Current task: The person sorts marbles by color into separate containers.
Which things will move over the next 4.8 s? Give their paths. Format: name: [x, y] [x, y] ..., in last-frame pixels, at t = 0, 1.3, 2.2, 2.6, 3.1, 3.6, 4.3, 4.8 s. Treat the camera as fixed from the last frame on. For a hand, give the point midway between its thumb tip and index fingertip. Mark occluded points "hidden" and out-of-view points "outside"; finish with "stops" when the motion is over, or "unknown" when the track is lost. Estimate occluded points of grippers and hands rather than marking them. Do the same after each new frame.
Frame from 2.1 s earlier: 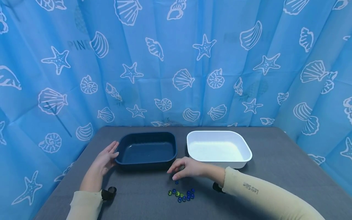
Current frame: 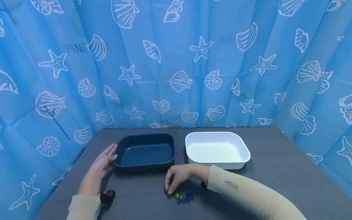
green marble: [168, 194] [167, 179] [166, 155] [163, 146] [159, 141] [157, 141] [161, 160] [161, 160]
right hand: [172, 191] [170, 179] [168, 154] [166, 146] [163, 140] [161, 140] [164, 142] [172, 155]

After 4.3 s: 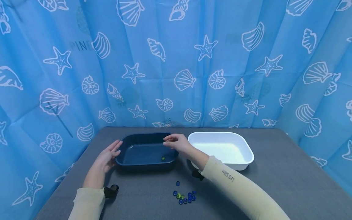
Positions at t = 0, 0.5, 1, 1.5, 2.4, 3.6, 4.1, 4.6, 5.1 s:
green marble: [183, 197] [183, 197] [183, 197] [183, 197] [182, 196] [178, 182] [175, 163] [170, 151] [166, 144]
right hand: [167, 141] [175, 155] [182, 181] [186, 194] [185, 196] [182, 182] [178, 162] [174, 150] [169, 144]

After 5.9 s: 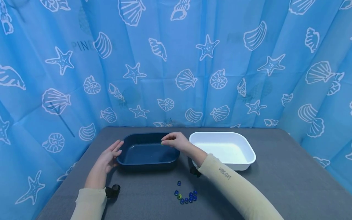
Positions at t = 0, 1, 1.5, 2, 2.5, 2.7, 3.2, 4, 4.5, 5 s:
green marble: [162, 142] [163, 162] stops
green marble: [180, 196] [180, 196] [180, 196] [180, 196] [180, 196] [180, 195] [178, 190] [178, 173] [176, 157] [172, 146]
right hand: [165, 141] [174, 157] [180, 180] [182, 194] [182, 197] [182, 196] [180, 190] [180, 173] [178, 157] [175, 146]

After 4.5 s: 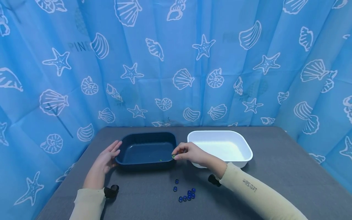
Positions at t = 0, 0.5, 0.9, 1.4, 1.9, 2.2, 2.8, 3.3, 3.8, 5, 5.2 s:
green marble: [174, 156] [170, 145] [167, 143] [166, 140] [166, 160] stops
right hand: [176, 156] [173, 145] [171, 142] [170, 140] [172, 140] [180, 140] [207, 141] [226, 140] [245, 134] [252, 141] [252, 142]

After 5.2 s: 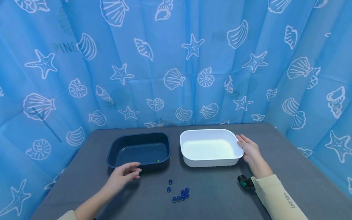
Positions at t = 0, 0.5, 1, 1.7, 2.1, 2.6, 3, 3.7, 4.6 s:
blue marble: [169, 189] [169, 189] [169, 189] [169, 189] [169, 189] [170, 188] [171, 184] [177, 170] [185, 155]
left hand: [143, 168] [158, 180] [168, 188] [174, 190] [175, 191] [176, 190] [177, 185] [182, 170] [191, 156]

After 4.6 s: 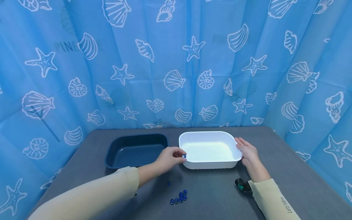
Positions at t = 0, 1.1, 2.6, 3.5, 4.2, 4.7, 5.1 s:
blue marble: [184, 156] [191, 144] hidden [186, 146] stops
left hand: [190, 157] [197, 145] [193, 147] [178, 162] [174, 178] [173, 184] [174, 186]

